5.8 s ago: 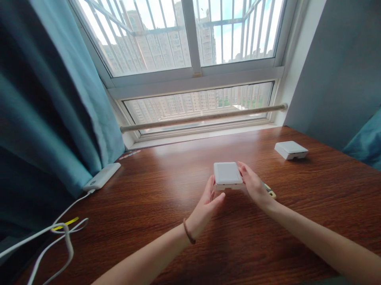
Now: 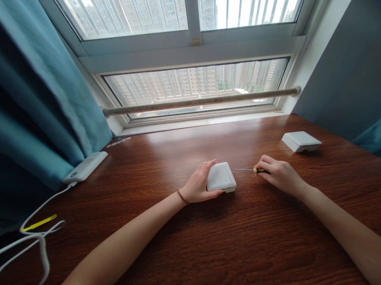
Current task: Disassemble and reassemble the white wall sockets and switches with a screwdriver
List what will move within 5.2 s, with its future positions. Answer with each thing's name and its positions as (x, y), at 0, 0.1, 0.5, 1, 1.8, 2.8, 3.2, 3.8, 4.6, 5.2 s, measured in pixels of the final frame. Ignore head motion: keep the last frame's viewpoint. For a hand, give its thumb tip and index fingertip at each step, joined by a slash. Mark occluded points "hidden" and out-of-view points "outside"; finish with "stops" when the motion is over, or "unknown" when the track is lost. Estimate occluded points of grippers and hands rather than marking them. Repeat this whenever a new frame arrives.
yellow and gray screwdriver: (256, 170) (257, 170) (256, 170) (255, 170) (262, 165) (262, 166) (262, 166) (259, 165) (266, 174) hidden
white square switch frame: (221, 176) (222, 176) (221, 175) (220, 173) (199, 156) (199, 156) (201, 157) (207, 159) (248, 147) (231, 156)
left hand: (222, 193)/(218, 163) (222, 193)/(219, 163) (222, 193)/(219, 163) (221, 191)/(218, 162) (203, 162)/(193, 151) (203, 163)/(193, 151) unknown
right hand: (258, 171)/(257, 172) (259, 171)/(257, 172) (259, 172)/(256, 172) (257, 173)/(254, 173) (261, 166)/(265, 169) (260, 167)/(264, 169) (259, 167)/(262, 168) (259, 166)/(259, 159) (259, 167)/(253, 161) (241, 162)/(239, 162)

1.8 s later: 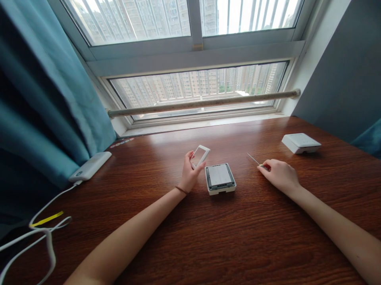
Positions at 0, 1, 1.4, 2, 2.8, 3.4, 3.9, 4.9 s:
yellow and gray screwdriver: (262, 166) (262, 167) (262, 167) (259, 166) (265, 174) hidden hidden (250, 170)
white square switch frame: (199, 157) (199, 156) (202, 157) (208, 160) (247, 148) (232, 157) stops
right hand: (260, 167)/(264, 170) (259, 168)/(263, 170) (259, 168)/(262, 168) (259, 167)/(259, 160) (258, 167)/(252, 162) (241, 162)/(239, 163) (241, 165)/(239, 164) (251, 173)/(248, 167)

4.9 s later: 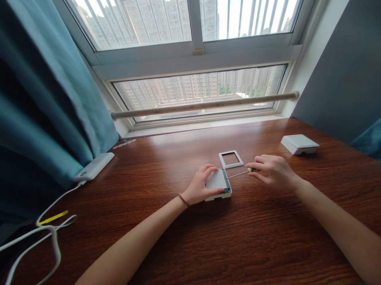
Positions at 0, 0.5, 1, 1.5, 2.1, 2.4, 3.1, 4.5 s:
white switch box base: (218, 184) (218, 185) (217, 185) (216, 185) (216, 185) (217, 185) (216, 186) (222, 192)
yellow and gray screwdriver: (250, 170) (249, 172) (249, 173) (247, 178) (248, 174) (246, 177) (247, 173) hidden
left hand: (224, 191)/(221, 172) (224, 192)/(221, 172) (222, 192)/(220, 172) (223, 192)/(221, 173) (223, 194)/(221, 173) (223, 194)/(221, 173) (223, 194)/(221, 173) (226, 190)/(225, 180)
right hand: (251, 173)/(248, 168) (249, 175)/(247, 169) (248, 176)/(250, 172) (244, 178)/(251, 186) (248, 177)/(250, 174) (244, 176)/(249, 181) (251, 176)/(244, 172) (236, 184)/(243, 194)

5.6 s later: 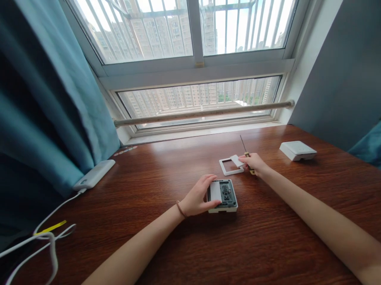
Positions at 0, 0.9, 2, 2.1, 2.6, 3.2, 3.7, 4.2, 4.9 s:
yellow and gray screwdriver: (248, 157) (241, 159) (242, 185) (242, 185) (244, 183) (238, 158) (236, 165) (235, 166) (238, 165)
white rocker cover: (215, 191) (215, 193) (215, 191) (215, 191) (215, 187) (226, 165) stops
left hand: (221, 203)/(220, 177) (221, 209)/(222, 181) (221, 203)/(219, 181) (221, 204)/(219, 180) (222, 199)/(215, 174) (224, 200)/(213, 170) (223, 197)/(218, 177) (224, 195)/(221, 179) (227, 212)/(223, 179)
right hand: (238, 157)/(239, 158) (237, 165)/(241, 163) (244, 188)/(239, 186) (243, 189)/(239, 187) (235, 188)/(242, 193) (230, 164)/(229, 166) (231, 169)/(230, 171) (232, 170)/(230, 169) (238, 173)/(237, 166)

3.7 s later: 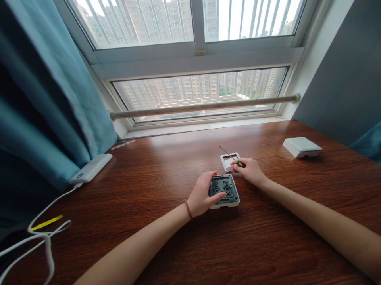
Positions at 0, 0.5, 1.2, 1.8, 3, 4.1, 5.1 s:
yellow and gray screwdriver: (238, 162) (237, 163) (241, 162) (262, 159) (249, 164) (246, 162) (247, 165)
left hand: (225, 194)/(219, 173) (225, 192)/(222, 176) (228, 209)/(225, 176) (228, 208)/(226, 178) (232, 200)/(231, 186) stops
right hand: (233, 165)/(232, 167) (234, 166)/(231, 165) (241, 170)/(239, 163) (267, 158)/(269, 152) (248, 161)/(252, 156) (249, 162)/(251, 142) (246, 171)/(249, 149)

